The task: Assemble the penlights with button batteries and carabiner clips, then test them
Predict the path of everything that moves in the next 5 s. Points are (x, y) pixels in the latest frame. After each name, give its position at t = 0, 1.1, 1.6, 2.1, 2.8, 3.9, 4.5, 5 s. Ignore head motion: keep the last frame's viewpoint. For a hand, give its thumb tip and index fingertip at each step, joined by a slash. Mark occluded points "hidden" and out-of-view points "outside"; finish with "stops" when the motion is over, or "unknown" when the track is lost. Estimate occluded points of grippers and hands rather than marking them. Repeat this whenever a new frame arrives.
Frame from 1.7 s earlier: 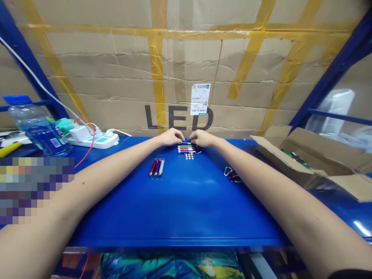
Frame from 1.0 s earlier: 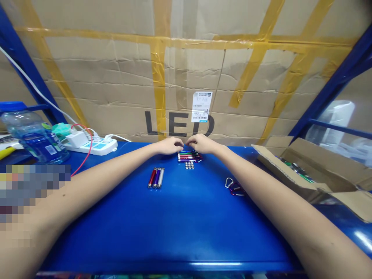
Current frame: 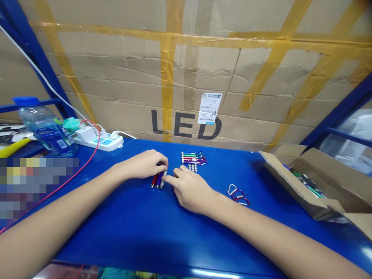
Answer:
silver penlight: (163, 179) (210, 167) (210, 169) (205, 179) (190, 193) (204, 170) (200, 171) (201, 173)
small silver penlight end cap: (166, 171) (178, 181) (178, 181) (178, 181) (178, 181) (178, 181) (178, 181) hidden
silver button batteries: (190, 167) (190, 167) (191, 169) (186, 174) (188, 177) (188, 177) (188, 177) (200, 174)
left hand: (165, 168)/(166, 171) (188, 169)/(190, 175) (186, 172)/(188, 178) (184, 171)/(191, 174) (182, 169)/(181, 173) (188, 167)/(192, 169) (183, 172)/(183, 174) (201, 173)/(203, 175)
right hand: (174, 183)/(164, 180) (217, 171)/(207, 168) (215, 172)/(206, 169) (210, 180)/(206, 178) (197, 197)/(194, 199) (205, 175)/(202, 174) (203, 178)/(195, 176) (200, 181)/(196, 180)

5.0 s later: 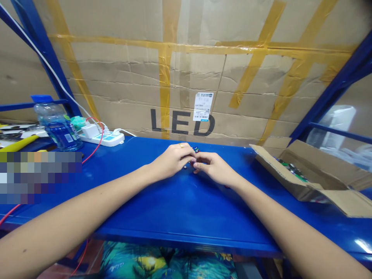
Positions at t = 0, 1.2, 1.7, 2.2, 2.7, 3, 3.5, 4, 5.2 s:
silver penlight: (195, 160) (195, 161) (194, 160) (173, 139) (186, 152) (189, 156) (191, 157) (191, 161) (194, 161)
small silver penlight end cap: hidden hidden hidden hidden (200, 152) (196, 156) (197, 157) (197, 162) (197, 161)
left hand: (194, 157)/(196, 160) (194, 157)/(196, 159) (194, 160)/(195, 157) (175, 131)/(178, 130) (189, 152)/(192, 152) (194, 158)/(195, 160) (194, 159)/(195, 159) (194, 162)/(195, 163) (194, 160)/(192, 164)
right hand: (193, 165)/(190, 165) (197, 166)/(194, 167) (192, 165)/(192, 165) (174, 172)/(174, 172) (200, 150)/(202, 151) (196, 155)/(198, 156) (196, 156)/(197, 161) (196, 161)/(202, 172) (194, 162)/(200, 171)

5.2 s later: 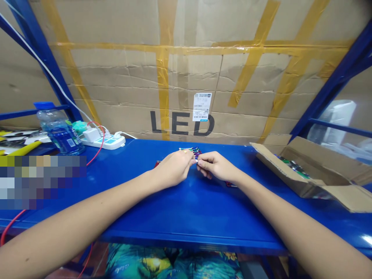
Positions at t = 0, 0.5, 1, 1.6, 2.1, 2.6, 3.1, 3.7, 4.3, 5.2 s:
silver penlight: (194, 161) (193, 165) (193, 164) (193, 164) (197, 161) (198, 163) (197, 165) (197, 164) (190, 154) (194, 159)
silver carabiner clip: hidden hidden hidden hidden hidden hidden hidden hidden (225, 175) (203, 162)
small silver penlight end cap: (198, 161) (196, 166) (198, 164) (199, 164) (201, 161) (201, 163) (200, 166) (201, 164) (195, 153) (199, 159)
left hand: (195, 161)/(193, 164) (191, 161)/(193, 165) (193, 166)/(192, 167) (197, 165)/(193, 170) (197, 162)/(195, 168) (195, 166)/(196, 168) (196, 165)/(194, 171) (197, 166)/(193, 169) (193, 154)/(191, 158) (197, 164)/(201, 161)
right hand: (195, 163)/(201, 171) (196, 167)/(203, 176) (194, 166)/(200, 173) (200, 166)/(205, 174) (201, 162)/(206, 170) (199, 163)/(206, 172) (200, 166)/(208, 173) (198, 165)/(206, 173) (220, 174)/(230, 175) (203, 165)/(204, 165)

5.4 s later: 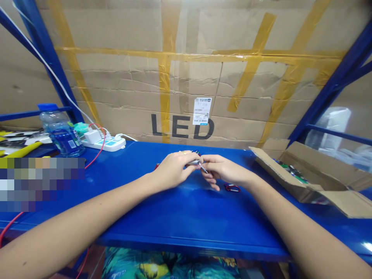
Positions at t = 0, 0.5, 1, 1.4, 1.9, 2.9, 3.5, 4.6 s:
silver penlight: (193, 163) (191, 163) (191, 161) (192, 162) (191, 160) (191, 160) (191, 161) (191, 154)
silver carabiner clip: (203, 167) (200, 162) (199, 161) (199, 160) (200, 157) (198, 159) (201, 157) (204, 153)
small silver penlight end cap: (198, 162) (196, 163) (197, 161) (197, 162) (196, 158) (194, 160) hidden (199, 154)
left hand: (197, 166)/(201, 164) (192, 164)/(195, 166) (192, 162)/(191, 167) (191, 162)/(189, 169) (198, 163)/(194, 162) (193, 161)/(194, 163) (195, 162)/(194, 161) (189, 155)/(189, 156)
right hand: (199, 169)/(200, 169) (198, 159)/(200, 169) (198, 157)/(200, 166) (196, 155)/(200, 164) (201, 155)/(200, 162) (197, 155)/(204, 163) (201, 157)/(202, 164) (206, 149)/(207, 155)

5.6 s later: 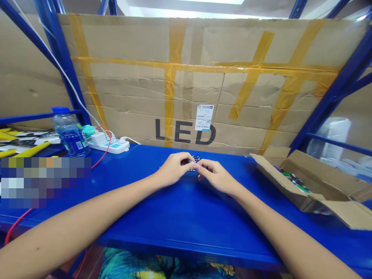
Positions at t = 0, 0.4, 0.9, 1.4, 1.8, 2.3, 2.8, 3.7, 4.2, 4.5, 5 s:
silver carabiner clip: hidden hidden (209, 170) (210, 171) (210, 171) (209, 172) (209, 171) hidden hidden hidden (207, 160)
left hand: (198, 165)/(195, 166) (181, 139)/(190, 153) (177, 138)/(189, 152) (178, 139)/(189, 153) (178, 140)/(189, 153) (178, 140)/(189, 154) (177, 140)/(190, 154) (176, 140)/(190, 155) (177, 140)/(189, 155) (191, 149)/(193, 158) (194, 160)/(190, 160)
right hand: (194, 166)/(195, 173) (198, 165)/(202, 173) (199, 168)/(202, 177) (200, 171)/(201, 178) (200, 170)/(201, 178) (199, 170)/(200, 177) (199, 168)/(198, 174) (201, 166)/(206, 174) (201, 166)/(205, 174) (200, 165)/(205, 175) (201, 162)/(198, 161)

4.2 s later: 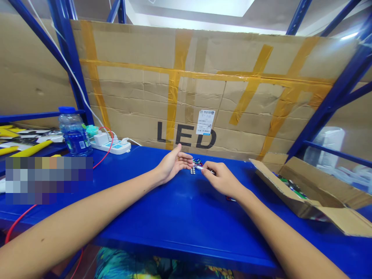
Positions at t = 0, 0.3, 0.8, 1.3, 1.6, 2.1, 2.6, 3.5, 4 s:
silver penlight: (201, 167) (201, 168) (198, 163) (190, 152) (189, 157) stops
purple penlight: hidden hidden hidden (162, 178) (162, 178) (162, 178) (162, 178) (163, 174) (180, 181)
silver carabiner clip: hidden hidden (208, 164) (199, 153) (198, 157) stops
left hand: (180, 143)/(192, 158) (194, 153)/(195, 161) (195, 163)/(192, 163) (187, 153)/(189, 153) (184, 155)/(187, 157) (185, 156)/(190, 157) (179, 154)/(180, 156) (166, 168)/(165, 172) (174, 167)/(169, 170)
right hand: (203, 169)/(206, 177) (202, 168)/(207, 178) (203, 165)/(199, 164) (201, 152)/(194, 154) (203, 159)/(193, 156) (202, 159)/(193, 158) (203, 158)/(195, 155) (164, 182)/(166, 179) (185, 185)/(183, 179)

